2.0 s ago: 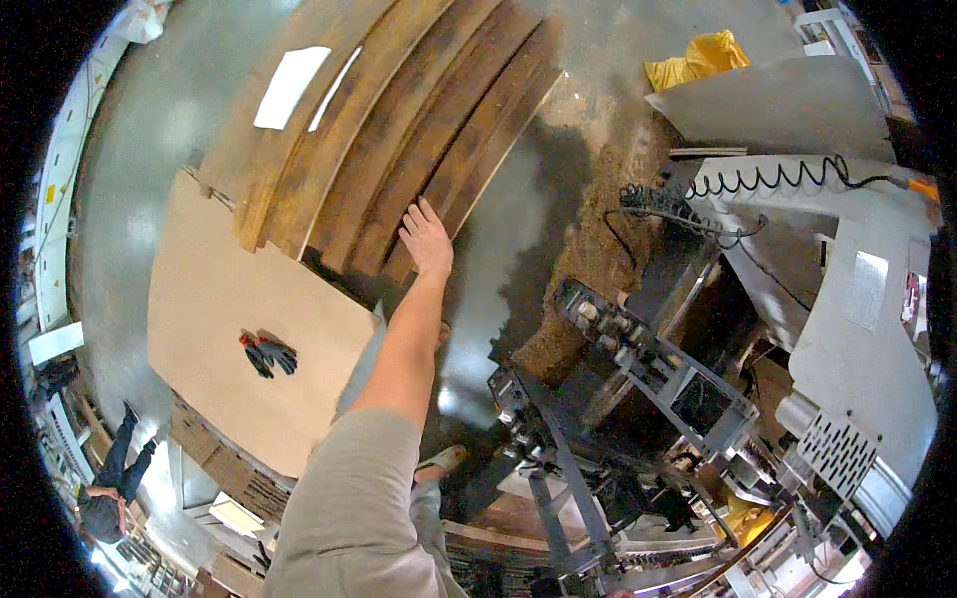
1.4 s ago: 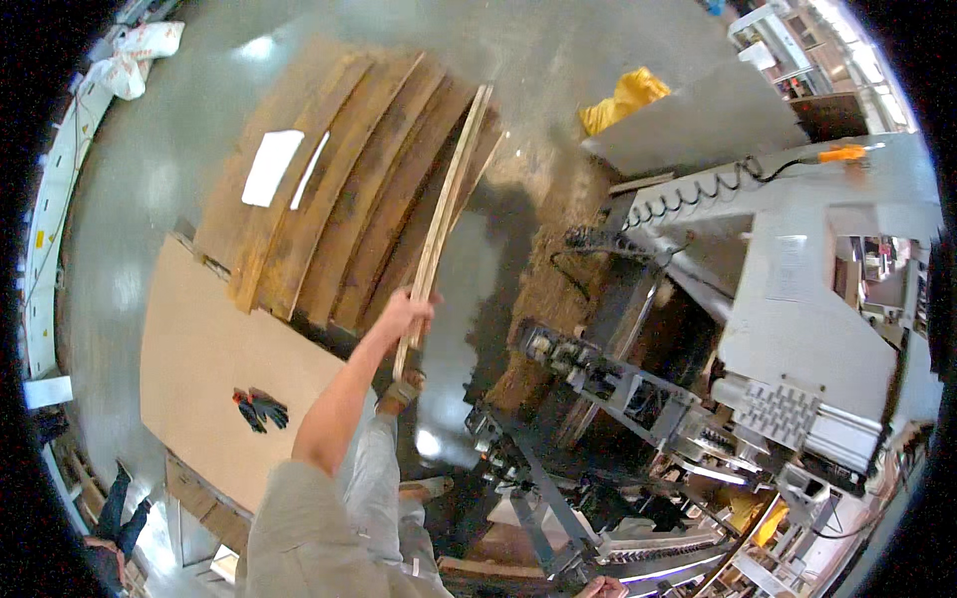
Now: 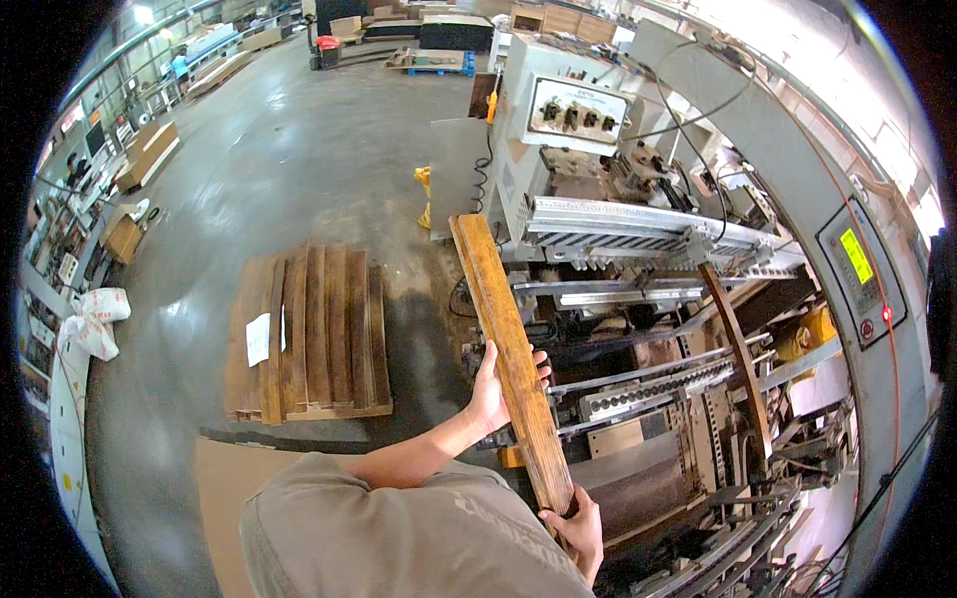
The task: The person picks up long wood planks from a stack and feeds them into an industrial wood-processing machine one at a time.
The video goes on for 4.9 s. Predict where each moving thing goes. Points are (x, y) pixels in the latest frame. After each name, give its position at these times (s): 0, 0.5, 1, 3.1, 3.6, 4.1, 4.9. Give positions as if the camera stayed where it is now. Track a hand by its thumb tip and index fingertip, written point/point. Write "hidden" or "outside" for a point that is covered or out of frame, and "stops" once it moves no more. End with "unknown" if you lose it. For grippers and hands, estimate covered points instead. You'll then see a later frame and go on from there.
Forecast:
pair of long brown wood planks: (513, 359) (522, 384) (537, 403) (659, 383) (657, 384) (658, 383) (634, 399)
left hand: (487, 339)/(531, 346) (503, 371)/(534, 381) (505, 331)/(540, 348) (644, 295)/(627, 307) (641, 295)/(627, 311) (640, 295)/(627, 308) (624, 310)/(625, 322)
right hand: (540, 513)/(564, 487) (544, 533)/(559, 503) (559, 548)/(545, 533) (694, 518)/(701, 518) (694, 517)/(697, 518) (674, 528)/(700, 511) (648, 527)/(658, 527)

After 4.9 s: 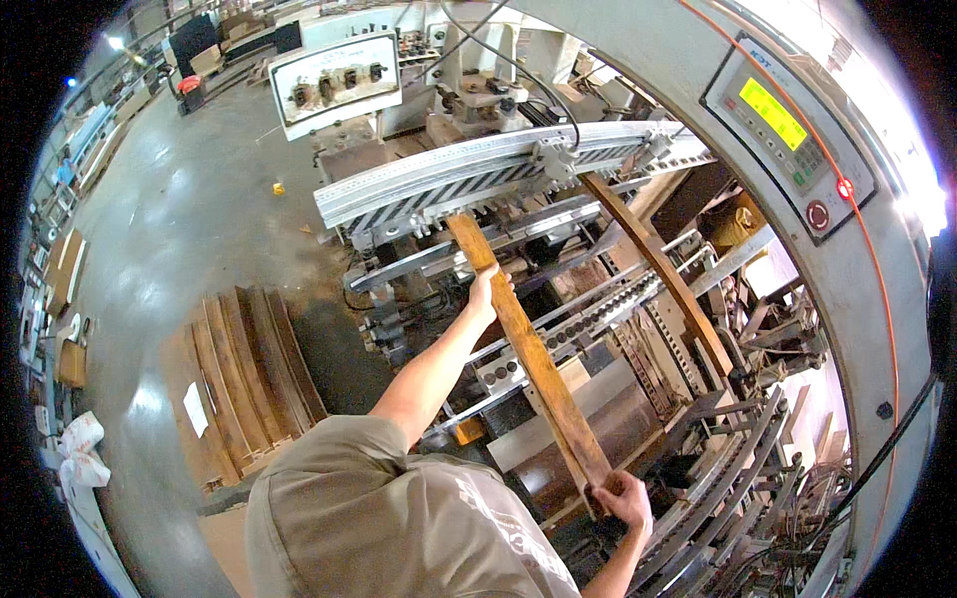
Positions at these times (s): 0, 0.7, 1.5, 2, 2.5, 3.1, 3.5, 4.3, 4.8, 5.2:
pair of long brown wood planks: (534, 359) (522, 362) (520, 366) (523, 370) (523, 370) (501, 375) (491, 382) (493, 380) (535, 358) (567, 333)
left hand: (497, 260)/(507, 271) (470, 261)/(498, 278) (470, 267)/(496, 279) (469, 266)/(497, 279) (459, 271)/(497, 278) (471, 287)/(471, 284) (459, 287)/(471, 288) (425, 278)/(470, 283) (504, 269)/(517, 278) (522, 250)/(526, 257)
right hand: (596, 494)/(610, 488) (568, 514)/(592, 496) (567, 517)/(593, 500) (571, 521)/(595, 508) (569, 520)/(594, 505) (547, 528)/(572, 499) (547, 517)/(553, 493) (552, 532)/(560, 510) (576, 510)/(599, 483) (645, 472)/(665, 468)

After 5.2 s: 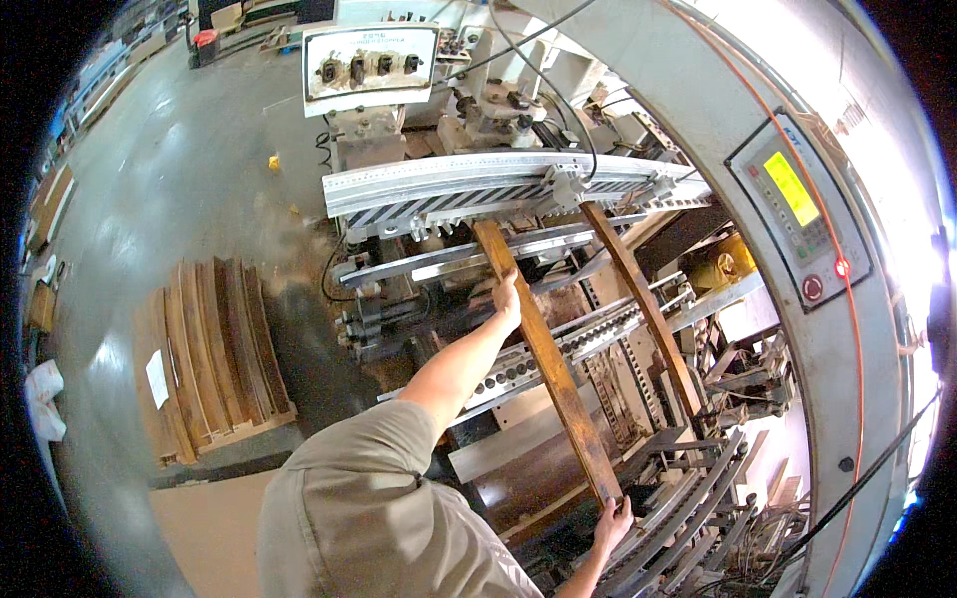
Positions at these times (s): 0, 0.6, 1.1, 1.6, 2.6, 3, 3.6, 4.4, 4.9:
pair of long brown wood planks: (547, 356) (539, 346) (540, 352) (538, 365) (545, 372) (539, 358) (550, 348) (567, 335) (556, 374)
left hand: (513, 269)/(515, 276) (503, 255)/(490, 261) (500, 253)/(485, 259) (503, 254)/(501, 257) (506, 257)/(501, 263) (510, 261)/(503, 265) (529, 267)/(516, 272) (536, 269)/(518, 274) (518, 259)/(513, 267)
right hand: (608, 498)/(626, 495) (613, 488)/(629, 486) (599, 498)/(621, 481) (593, 500)/(619, 476) (588, 495)/(607, 483) (589, 498)/(604, 486) (606, 508)/(619, 496) (615, 516)/(625, 508) (598, 509)/(614, 496)

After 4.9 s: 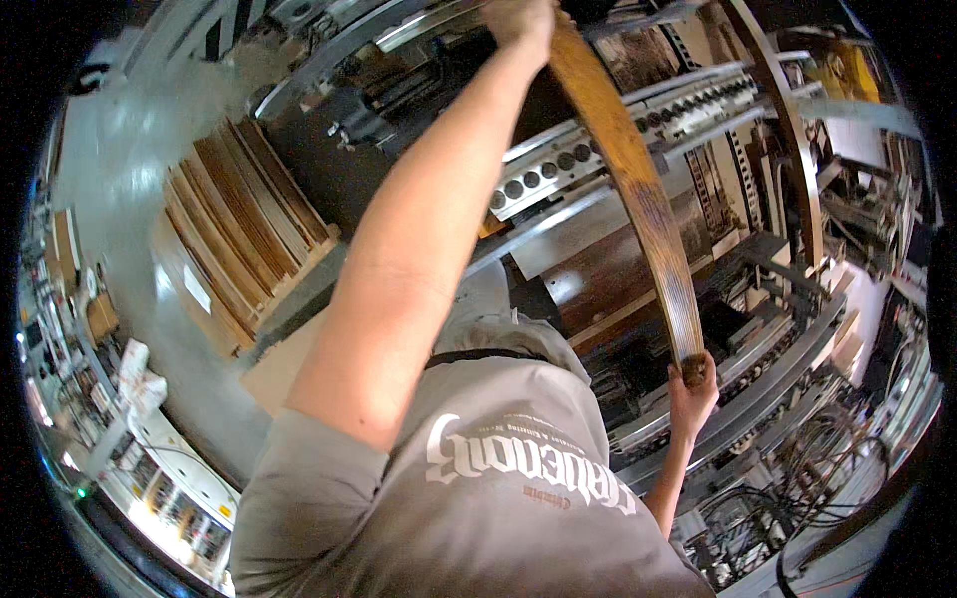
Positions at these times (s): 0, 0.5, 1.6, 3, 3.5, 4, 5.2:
pair of long brown wood planks: (634, 172) (605, 149) (615, 132) (602, 136) stops
left hand: outside/(543, 4) (540, 8)/(534, 11) (568, 16)/(565, 25) (557, 10)/(553, 19) (558, 11)/(549, 19) stops

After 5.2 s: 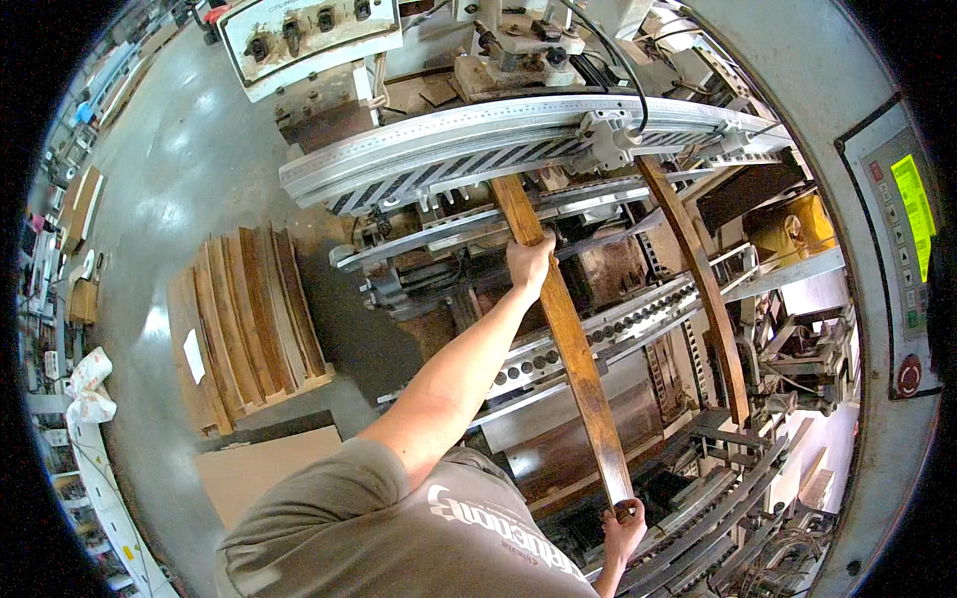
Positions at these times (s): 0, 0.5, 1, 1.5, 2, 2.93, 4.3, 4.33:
pair of long brown wood planks: (573, 342) (570, 338) (569, 340) (573, 338) (572, 344) (592, 346) (584, 338) (586, 340)
left hand: (552, 237)/(545, 244) (549, 240)/(545, 247) (547, 239)/(544, 244) (553, 220)/(549, 230) (537, 221)/(533, 233) (555, 229)/(544, 240) (559, 231)/(548, 241) (562, 233)/(549, 242)
right hand: (607, 514)/(625, 503) (606, 514)/(623, 502) (610, 512)/(636, 497) (616, 498)/(624, 500) (610, 501)/(618, 504) (631, 504)/(631, 498) (617, 512)/(629, 501) (616, 513)/(628, 503)

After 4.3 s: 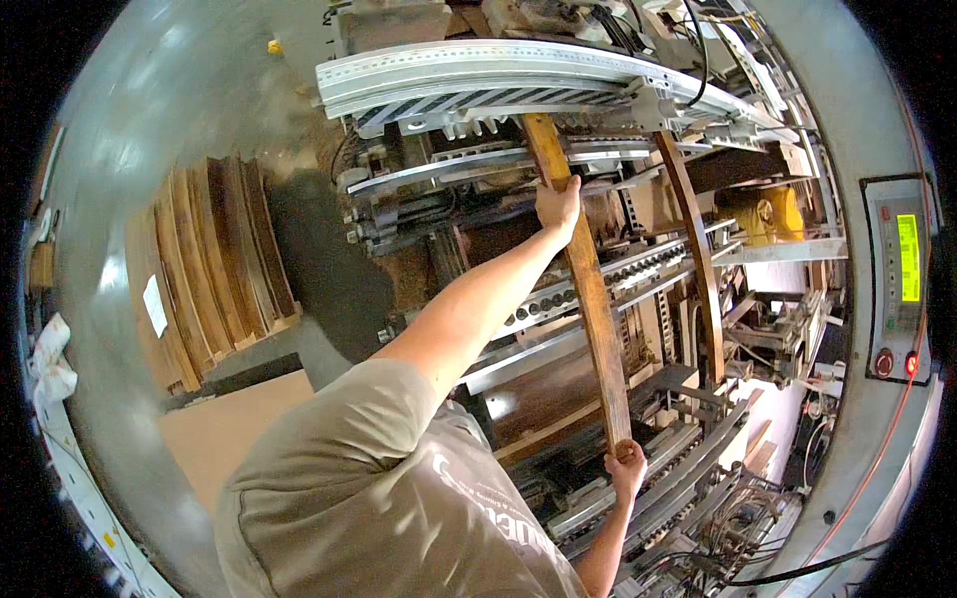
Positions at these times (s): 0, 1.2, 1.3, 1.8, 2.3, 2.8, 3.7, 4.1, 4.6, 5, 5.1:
pair of long brown wood planks: (589, 284) (586, 293) (580, 288) (580, 303) (580, 291) stops
left hand: (575, 177)/(557, 184) (568, 172)/(550, 178) (564, 167)/(542, 174) (560, 164)/(543, 177) (564, 172)/(551, 177) (558, 166)/(549, 170) stops

